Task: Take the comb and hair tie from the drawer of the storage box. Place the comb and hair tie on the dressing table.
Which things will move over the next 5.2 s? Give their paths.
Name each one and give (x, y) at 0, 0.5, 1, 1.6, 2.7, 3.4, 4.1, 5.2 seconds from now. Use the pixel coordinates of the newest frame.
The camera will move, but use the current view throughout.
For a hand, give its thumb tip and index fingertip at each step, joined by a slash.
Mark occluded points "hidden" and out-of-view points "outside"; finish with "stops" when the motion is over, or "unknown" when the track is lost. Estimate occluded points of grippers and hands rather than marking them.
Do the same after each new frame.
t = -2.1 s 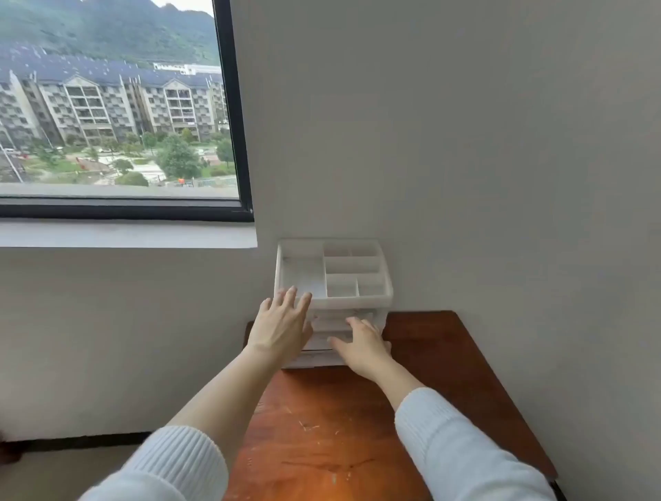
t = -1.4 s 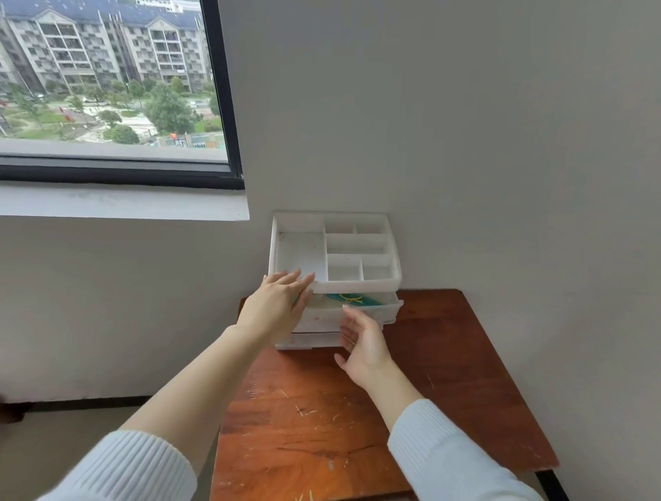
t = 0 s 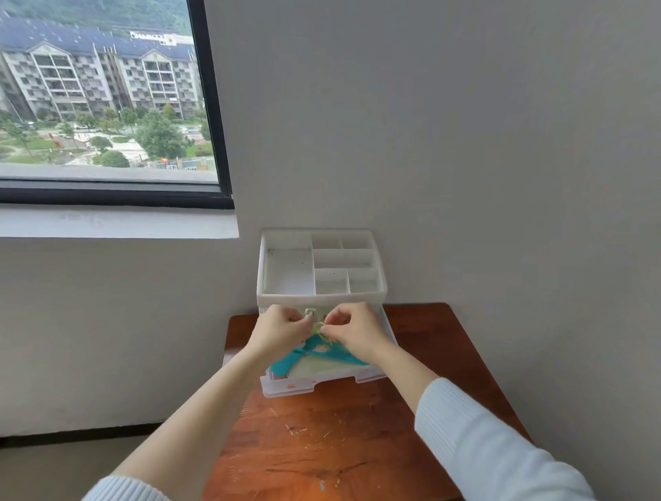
pair of teal combs: (315, 352) (309, 352) (309, 345) (325, 330) hidden hidden hidden hidden
bunch of beige and yellow hair ties: (313, 322) (276, 311) (210, 331) (258, 372) hidden hidden hidden hidden
left hand: (312, 314)/(308, 333) (294, 314)/(293, 313) (243, 322)/(264, 315) (241, 325)/(238, 312) unknown
right hand: (321, 329)/(324, 331) (316, 344)/(314, 330) (307, 352)/(295, 340) (311, 330)/(312, 331) unknown

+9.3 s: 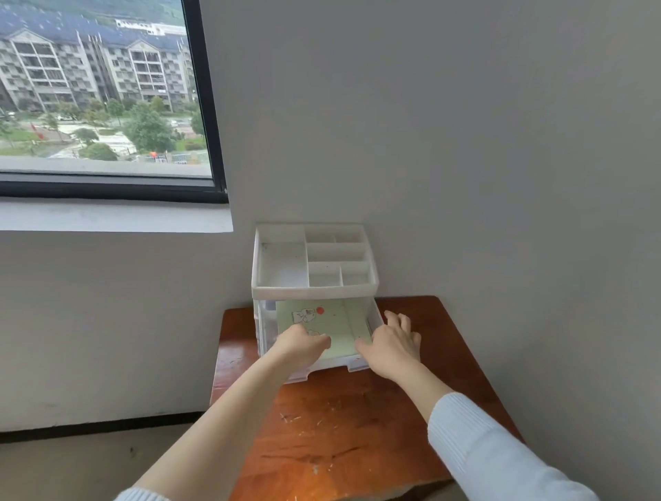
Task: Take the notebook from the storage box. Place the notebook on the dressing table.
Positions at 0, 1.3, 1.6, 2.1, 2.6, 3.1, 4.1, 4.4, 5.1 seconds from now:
translucent plastic drawer: (321, 339) (321, 339) (321, 339) (319, 314) (320, 308) (320, 308) hidden hidden hidden
light green cartoon notebook: (323, 326) (327, 323) (339, 358) (332, 344) (316, 333) outside hidden hidden hidden
left hand: (323, 340)/(316, 336) (292, 328)/(288, 329) (297, 369)/(293, 364) (293, 357)/(301, 344) (276, 346)/(282, 327) outside unknown
right hand: (358, 337)/(372, 342) (370, 318)/(386, 335) (384, 370)/(381, 369) (375, 348)/(365, 332) (358, 335)/(348, 323) (232, 459)/(219, 455) unknown

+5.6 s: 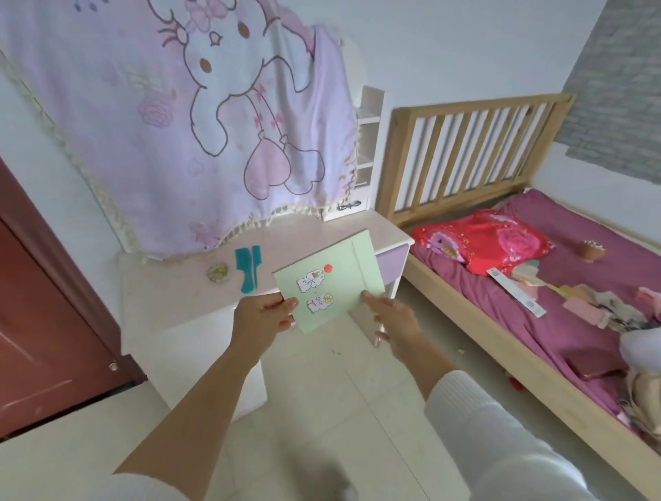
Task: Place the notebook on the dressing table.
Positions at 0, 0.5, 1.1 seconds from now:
light green cartoon notebook: (329, 280) (314, 220) (303, 240)
left hand: (295, 303)/(298, 302) (292, 231)/(286, 225) (291, 249)/(292, 249)
right hand: (361, 294)/(369, 302) (330, 225)/(329, 226) (316, 240)/(318, 238)

